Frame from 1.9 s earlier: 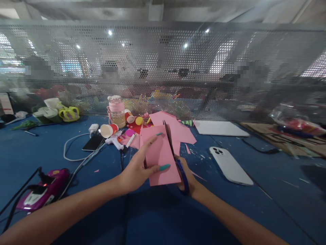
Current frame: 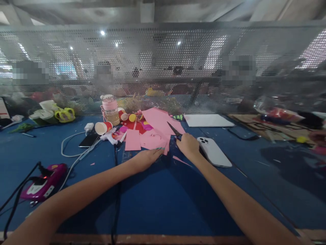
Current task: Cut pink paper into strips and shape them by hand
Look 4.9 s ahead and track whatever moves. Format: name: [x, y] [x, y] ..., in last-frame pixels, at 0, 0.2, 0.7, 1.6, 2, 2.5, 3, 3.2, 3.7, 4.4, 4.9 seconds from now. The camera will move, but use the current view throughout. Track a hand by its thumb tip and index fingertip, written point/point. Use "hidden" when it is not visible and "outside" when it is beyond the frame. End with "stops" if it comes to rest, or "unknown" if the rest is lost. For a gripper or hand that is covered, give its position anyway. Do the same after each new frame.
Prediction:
left hand: [156, 158]/[164, 151] [146, 145]/[151, 144] [138, 144]/[142, 143] [137, 139]/[142, 141] [136, 141]/[140, 143] [136, 141]/[139, 143] [146, 156]/[148, 147] [146, 159]/[141, 144] [145, 160]/[147, 147] [149, 164]/[146, 145] [149, 165]/[149, 147]
right hand: [176, 139]/[183, 138] [178, 141]/[182, 138] [163, 134]/[162, 137] [155, 141]/[156, 147] [159, 137]/[155, 146] [158, 139]/[156, 148] [162, 137]/[164, 149] [164, 136]/[165, 147] [168, 133]/[168, 141] [165, 138]/[162, 135] [163, 140]/[160, 139]

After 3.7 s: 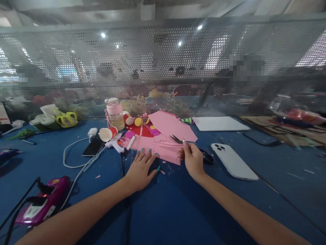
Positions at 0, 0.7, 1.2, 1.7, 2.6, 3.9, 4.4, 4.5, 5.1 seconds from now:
large pink polygonal paper sheet: [172, 127] [172, 127] [172, 127] [172, 127] [172, 127] [179, 127] [178, 120] [180, 119] [169, 120]
left hand: [157, 170]/[157, 154] [162, 177]/[157, 153] [162, 177]/[160, 155] [146, 159]/[152, 152] [135, 147]/[130, 138] [138, 154]/[140, 151] [137, 152]/[140, 149] [137, 152]/[140, 148] [136, 152]/[138, 147]
right hand: [184, 141]/[182, 148] [179, 146]/[174, 142] [177, 148]/[173, 147] [165, 170]/[159, 166] [174, 148]/[176, 139] [161, 124]/[162, 124] [171, 112]/[172, 111] [173, 109]/[175, 109] [162, 118]/[159, 119]

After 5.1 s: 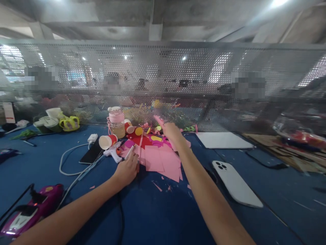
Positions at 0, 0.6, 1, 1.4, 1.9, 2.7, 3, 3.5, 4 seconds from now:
large pink polygonal paper sheet: [171, 133] [165, 135] [165, 135] [165, 136] [171, 129] [208, 98] [189, 106] [181, 120] [216, 98]
left hand: [136, 163]/[138, 157] [136, 162]/[138, 161] [136, 163]/[138, 161] [136, 163]/[138, 158] [136, 163]/[140, 158] [162, 172]/[165, 157] [164, 173]/[164, 157] [165, 173]/[166, 161] [163, 170]/[164, 157]

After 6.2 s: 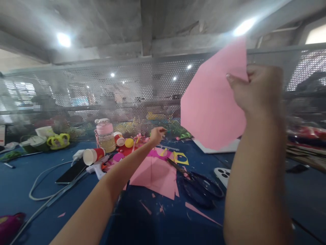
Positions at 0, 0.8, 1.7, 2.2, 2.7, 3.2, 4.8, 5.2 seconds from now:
blue-handled scissors: [191, 180] [191, 180] [191, 180] [191, 180] [191, 180] [191, 180] [175, 172] [165, 184]
large pink polygonal paper sheet: hidden [188, 147] [179, 150] stops
thin silvery wire: [169, 147] [138, 125] [172, 103] [167, 114] [165, 111] [143, 142] [135, 152] [136, 158]
left hand: [166, 133]/[167, 133] [134, 119]/[135, 119] [150, 116]/[152, 113] [140, 147]/[145, 144] [154, 125]/[156, 126] [135, 163]/[138, 161] [123, 160]/[132, 154] [126, 165]/[136, 157]

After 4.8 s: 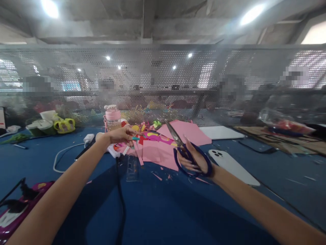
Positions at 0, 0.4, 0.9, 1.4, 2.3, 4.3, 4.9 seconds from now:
blue-handled scissors: [183, 148] [176, 156] [177, 159] [176, 158] [175, 159] [171, 165] [175, 164]
left hand: [135, 141]/[142, 136] [139, 144]/[148, 139] [143, 152]/[154, 148] [143, 153]/[153, 150] [143, 151]/[154, 152] [156, 143]/[157, 141] [160, 145]/[160, 140]
right hand: [180, 141]/[183, 160] [176, 149]/[173, 165] [171, 155]/[172, 163] [168, 155]/[174, 167] [168, 156]/[175, 171] [162, 156]/[173, 174] [162, 157]/[172, 166]

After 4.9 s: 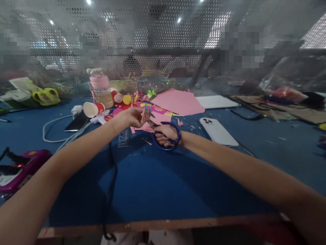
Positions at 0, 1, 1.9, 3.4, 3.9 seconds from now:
blue-handled scissors: [160, 131] [178, 115] [176, 127] stops
left hand: [148, 115]/[148, 109] [137, 117]/[131, 117] [138, 116]/[133, 118] [138, 116]/[138, 118] [140, 108]/[135, 113]
right hand: [149, 127]/[158, 133] [174, 120]/[179, 121] [162, 127]/[160, 129] unknown

